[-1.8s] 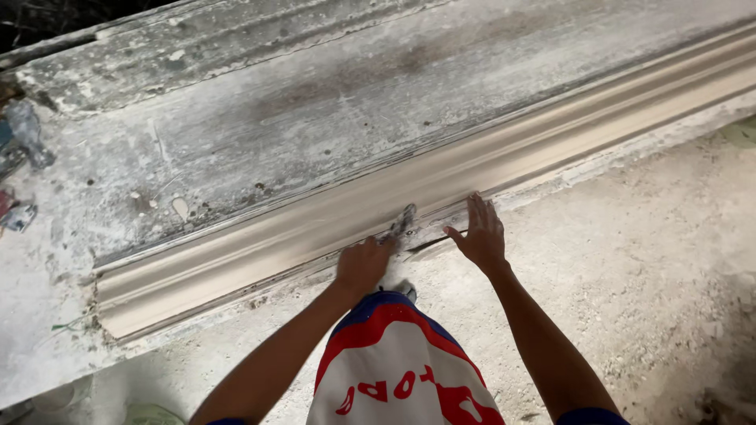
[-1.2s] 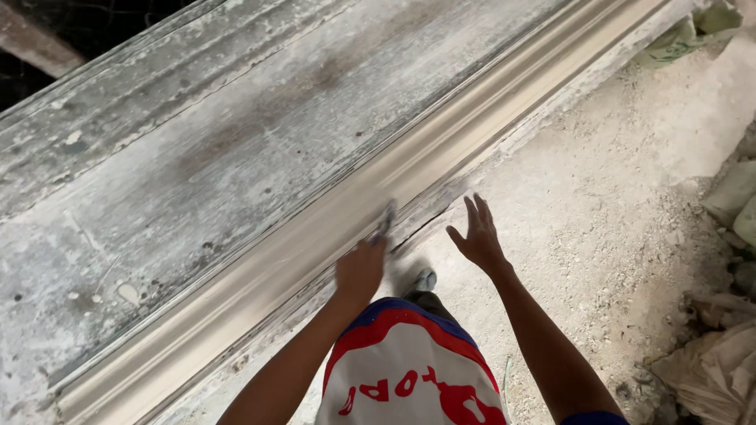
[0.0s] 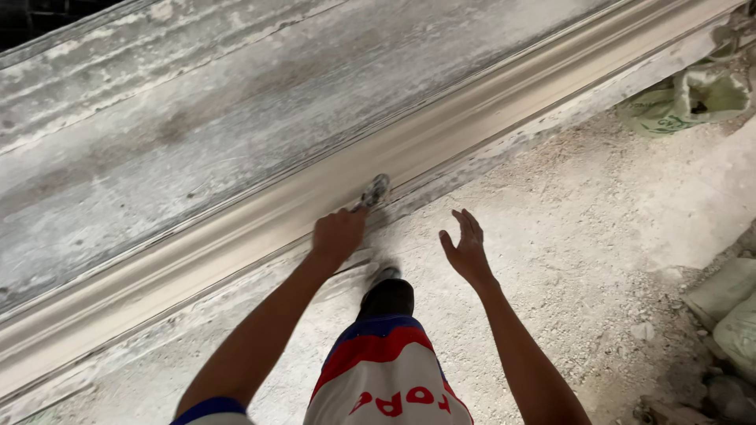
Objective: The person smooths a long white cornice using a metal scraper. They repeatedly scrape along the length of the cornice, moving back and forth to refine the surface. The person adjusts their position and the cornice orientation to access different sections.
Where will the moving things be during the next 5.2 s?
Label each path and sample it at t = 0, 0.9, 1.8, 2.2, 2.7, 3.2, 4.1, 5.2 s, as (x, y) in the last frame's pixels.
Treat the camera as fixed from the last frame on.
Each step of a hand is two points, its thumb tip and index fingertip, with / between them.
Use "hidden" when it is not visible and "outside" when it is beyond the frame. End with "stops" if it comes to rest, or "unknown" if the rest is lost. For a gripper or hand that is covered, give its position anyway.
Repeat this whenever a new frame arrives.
metal scraper: (370, 196) (473, 140) (531, 97) (544, 91) (559, 91) (597, 67) (635, 33) (687, 6)
left hand: (356, 220)/(359, 212) (460, 170)/(469, 153) (528, 120)/(530, 111) (543, 113)/(545, 104) (558, 115)/(559, 106) (593, 94)/(594, 85) (639, 52)/(641, 41) (694, 23)/(694, 14)
right hand: (440, 234)/(453, 211) (534, 133)/(551, 104) (614, 61)/(635, 27) (625, 62)/(638, 29) (628, 68)/(639, 35) (638, 63)/(651, 31) outside outside

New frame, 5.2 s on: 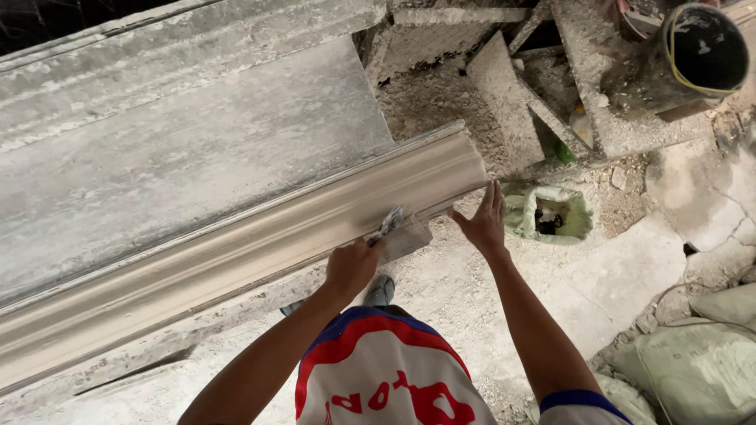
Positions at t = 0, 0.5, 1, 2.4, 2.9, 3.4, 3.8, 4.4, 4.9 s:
metal scraper: (387, 226) (436, 209) (470, 192) (239, 343) outside outside outside outside outside
left hand: (384, 249)/(394, 236) (429, 233)/(430, 225) (452, 219)/(450, 215) (258, 368)/(234, 361) outside outside outside outside outside
right hand: (447, 211)/(495, 177) (450, 214)/(498, 175) (460, 214)/(505, 176) (365, 264)/(371, 265) (210, 342)/(233, 345) outside outside outside outside

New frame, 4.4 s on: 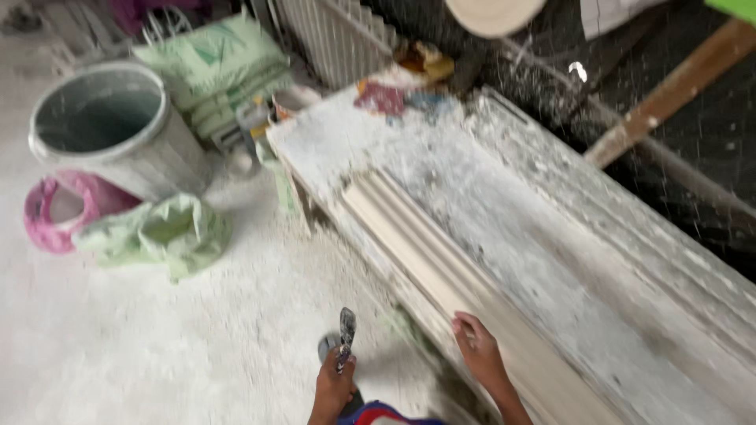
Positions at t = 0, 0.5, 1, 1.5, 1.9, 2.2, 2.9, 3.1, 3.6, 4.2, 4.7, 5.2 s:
metal scraper: (345, 334) (330, 169) (298, 125) (307, 64) (365, 104) (376, 144) (396, 173) (368, 136) (367, 141) (399, 158) (392, 156) (368, 138)
left hand: (352, 358)/(347, 349) (331, 186)/(329, 182) (298, 145)/(292, 136) (307, 80)/(306, 70) (354, 117)/(361, 102) (360, 142)/(372, 129) (385, 179)/(389, 175) (362, 149)/(369, 141) (362, 145)/(370, 134) (356, 154)/(359, 133) (356, 155)/(359, 134) (363, 151)/(366, 147)
right hand: (458, 329)/(457, 317) (418, 239)/(420, 235) (366, 203)/(384, 187) (363, 183)/(382, 171) (366, 140)/(372, 142) (364, 156)/(380, 157) (392, 173)/(399, 176) (369, 145)/(375, 146) (366, 149)/(375, 149) (399, 155)/(393, 163) (395, 156)/(389, 170) (369, 156)/(374, 150)

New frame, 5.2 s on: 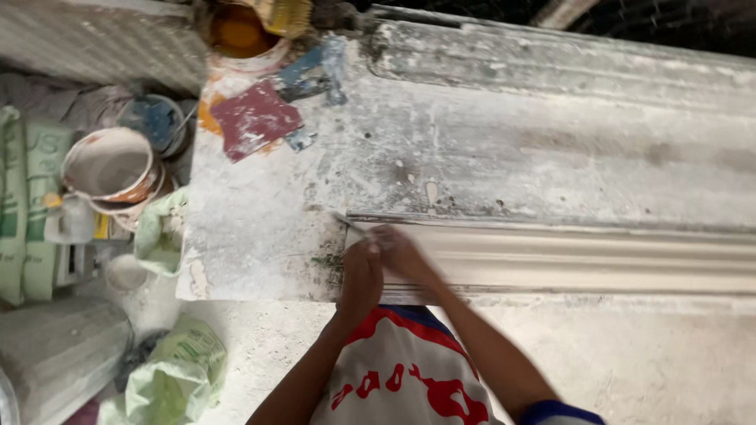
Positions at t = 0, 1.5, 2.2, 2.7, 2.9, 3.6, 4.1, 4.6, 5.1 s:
metal scraper: (353, 227) (419, 204) (465, 216) (432, 218) (550, 225) (532, 215) (481, 210) (486, 210) (581, 221)
left hand: (376, 253)/(368, 241) (406, 213)/(412, 205) (427, 229)/(425, 227) (408, 226)/(411, 221) (517, 232)/(514, 231) (506, 229)/(496, 221) (468, 216)/(450, 220) (481, 220)/(469, 208) (556, 232)/(564, 216)
right hand: (381, 246)/(375, 233) (514, 247)/(569, 243) (506, 248)/(562, 243) (505, 250)/(560, 246) (506, 254)/(558, 245) (614, 271)/(659, 253) (611, 272)/(659, 255) stops

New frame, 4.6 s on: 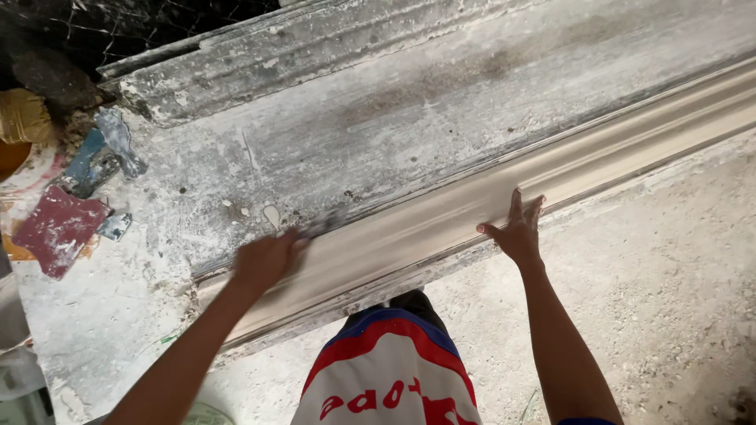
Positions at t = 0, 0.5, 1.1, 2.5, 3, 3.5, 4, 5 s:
metal scraper: (317, 229) (416, 198) (460, 185) (492, 167) (525, 157) (494, 178) (488, 184) (512, 171)
left hand: (310, 243)/(303, 232) (395, 220)/(399, 199) (437, 207)/(429, 210) (473, 186)/(462, 183) (506, 172)/(494, 171) (455, 199)/(474, 184) (463, 195)/(481, 179) (484, 190)/(493, 177)
right hand: (475, 228)/(519, 186) (473, 230)/(516, 187) (472, 234)/(513, 192) (586, 161)/(622, 150) (576, 166)/(607, 149) stops

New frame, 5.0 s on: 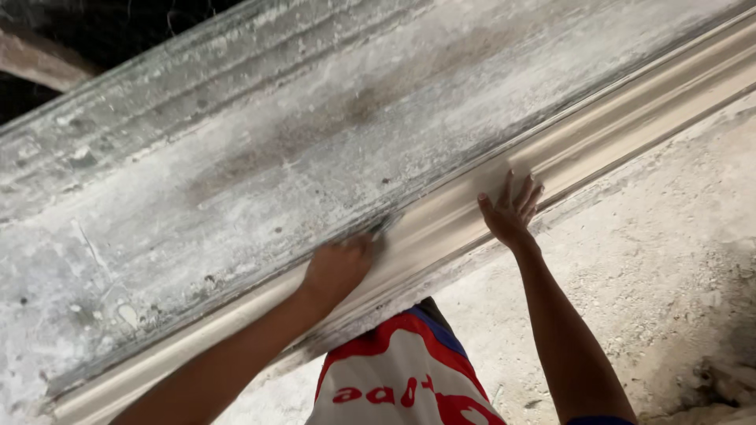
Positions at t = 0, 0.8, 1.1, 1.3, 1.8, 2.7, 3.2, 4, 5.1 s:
metal scraper: (383, 228) (433, 197) (423, 194) (456, 192) (474, 184) (389, 208) (404, 198) (412, 189) (636, 105)
left hand: (350, 255)/(361, 239) (409, 207)/(421, 197) (406, 213)/(415, 195) (441, 197)/(458, 181) (438, 205)/(450, 193) (386, 215)/(374, 208) (395, 214)/(389, 211) (408, 197)/(395, 192) (599, 131)/(603, 113)
right hand: (478, 194)/(512, 168) (479, 200)/(510, 172) (482, 197)/(513, 172) (478, 202)/(510, 175) (486, 198)/(521, 175) (583, 174)/(615, 128) (577, 183)/(613, 134) (580, 173)/(616, 126) (663, 130)/(688, 83)

